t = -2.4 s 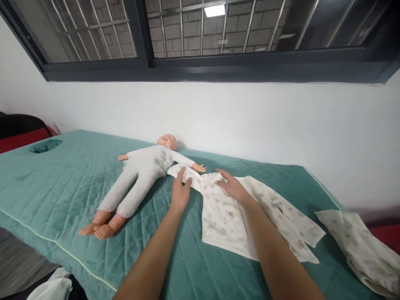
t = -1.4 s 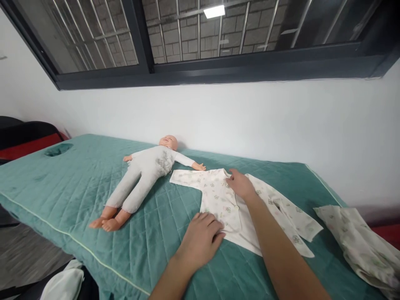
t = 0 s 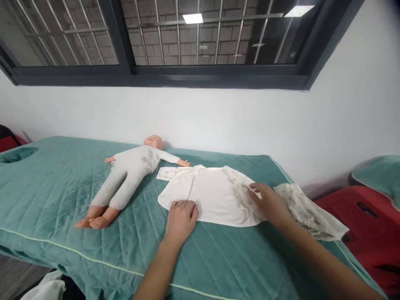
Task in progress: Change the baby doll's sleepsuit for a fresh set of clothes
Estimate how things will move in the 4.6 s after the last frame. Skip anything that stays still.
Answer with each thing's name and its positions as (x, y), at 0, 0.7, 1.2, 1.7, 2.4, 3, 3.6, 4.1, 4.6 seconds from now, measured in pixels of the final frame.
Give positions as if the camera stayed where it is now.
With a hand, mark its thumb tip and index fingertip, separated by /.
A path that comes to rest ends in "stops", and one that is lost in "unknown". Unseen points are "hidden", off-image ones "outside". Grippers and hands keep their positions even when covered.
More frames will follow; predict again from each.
baby doll with white cloth body: (136, 163) (136, 163) (136, 163) (136, 163) (136, 163) (136, 163) (136, 163) (136, 163) (144, 168)
left hand: (195, 207)/(194, 213) (193, 204)/(194, 210) (192, 203)/(194, 207) (196, 207)/(197, 210) (201, 206)/(202, 210) (201, 170)/(197, 163) (203, 172)/(197, 166) (178, 179)/(179, 173) unknown
right hand: (248, 194)/(246, 190) (238, 197)/(238, 196) (259, 186)/(259, 189) (270, 187)/(268, 182) (238, 216)/(241, 221) (219, 172)/(227, 166) (215, 178)/(224, 170) (200, 182)/(205, 170) (150, 145)/(164, 146)

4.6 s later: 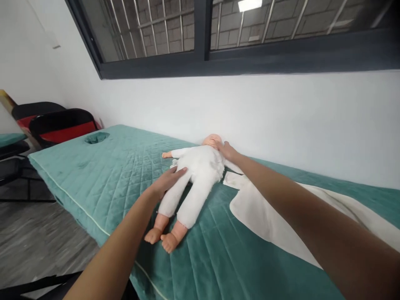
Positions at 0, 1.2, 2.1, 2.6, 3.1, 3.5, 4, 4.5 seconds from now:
baby doll with white cloth body: (200, 167) (342, 208) (343, 218) (343, 219) (340, 219) (335, 219) (341, 218) (343, 226)
white patterned baby shirt: (281, 218) (281, 218) (281, 218) (281, 218) (281, 218) (262, 214) (260, 211) (267, 216)
right hand: (215, 141)/(225, 144) (348, 168)/(345, 168) (296, 168)/(291, 167) (292, 174)/(289, 172) (283, 176)/(280, 171) (273, 182)/(274, 177) (282, 175)/(279, 169) (282, 185)/(283, 185)

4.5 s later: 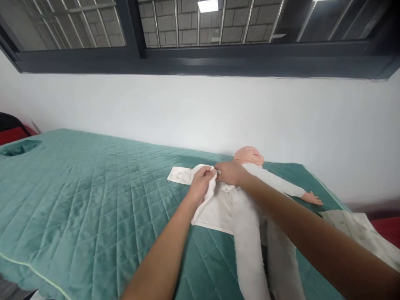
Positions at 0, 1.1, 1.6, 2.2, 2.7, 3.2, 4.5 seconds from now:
baby doll with white cloth body: (253, 202) (257, 207) (258, 209) (253, 192) (233, 187) (237, 182) (233, 195)
white patterned baby shirt: (216, 205) (221, 204) (219, 207) (217, 203) (276, 221) (226, 182) (223, 192)
left hand: (216, 170)/(213, 175) (214, 172)/(210, 179) (215, 175)/(212, 179) (213, 170)/(213, 173) (235, 156)/(235, 159) (257, 207)/(263, 201) (204, 227)/(206, 216)
right hand: (214, 177)/(217, 176) (226, 188)/(232, 192) (229, 189)/(232, 192) (279, 184)/(285, 179) (252, 175)/(256, 170) (254, 182)/(252, 174) (253, 182)/(252, 173)

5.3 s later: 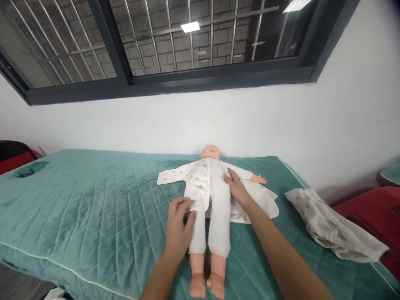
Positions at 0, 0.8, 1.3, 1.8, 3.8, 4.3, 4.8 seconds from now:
white patterned baby shirt: (199, 183) (201, 178) (247, 173) (221, 168) (159, 220) stops
white patterned baby pants: (331, 227) (331, 227) (331, 227) (331, 227) hidden (283, 236) hidden
left hand: (191, 211)/(194, 204) (254, 175)/(255, 173) (241, 174)/(242, 175) unknown
right hand: (224, 175)/(226, 169) (260, 179)/(260, 185) (287, 153)/(266, 161) (219, 175)/(215, 164) unknown

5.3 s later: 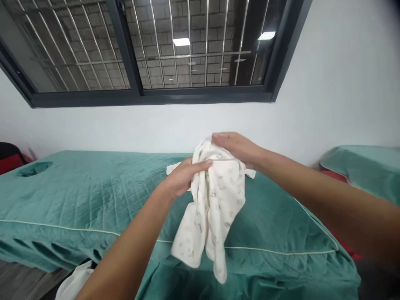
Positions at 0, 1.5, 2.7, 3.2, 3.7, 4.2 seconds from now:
white patterned baby pants: (211, 200) (212, 235) (214, 198) (211, 187) (212, 185) (211, 198)
left hand: (215, 165)/(218, 162) (223, 218)/(223, 217) (220, 171)/(220, 171) (212, 175)/(213, 174) (210, 172)/(212, 172) (199, 182)/(205, 179)
right hand: (212, 145)/(210, 155) (224, 218)/(221, 212) (229, 178)/(228, 174) (215, 164)/(215, 164) (207, 166)/(203, 167) (203, 187)/(203, 186)

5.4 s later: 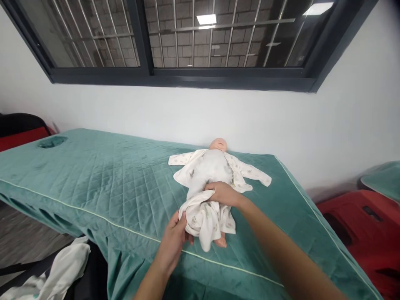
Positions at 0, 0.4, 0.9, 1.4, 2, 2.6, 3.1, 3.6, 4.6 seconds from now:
white patterned baby shirt: (191, 165) (191, 165) (191, 165) (191, 165) (191, 165) (194, 158) (234, 163) (233, 157) (233, 157)
white patterned baby pants: (206, 217) (200, 204) (206, 194) (207, 190) (208, 187) (207, 193) stops
left hand: (190, 212)/(194, 212) (190, 175)/(193, 176) (203, 162)/(202, 173) (202, 165)/(202, 168) (195, 153)/(194, 157) (190, 161)/(187, 162) (191, 156)/(191, 157) (204, 165)/(206, 161) unknown
right hand: (204, 199)/(204, 199) (202, 191)/(203, 191) (213, 165)/(215, 175) (218, 164)/(215, 168) (231, 161)/(229, 161) (232, 168)/(234, 166) (248, 163)/(248, 161) (217, 166)/(220, 165) (229, 171)/(229, 171)

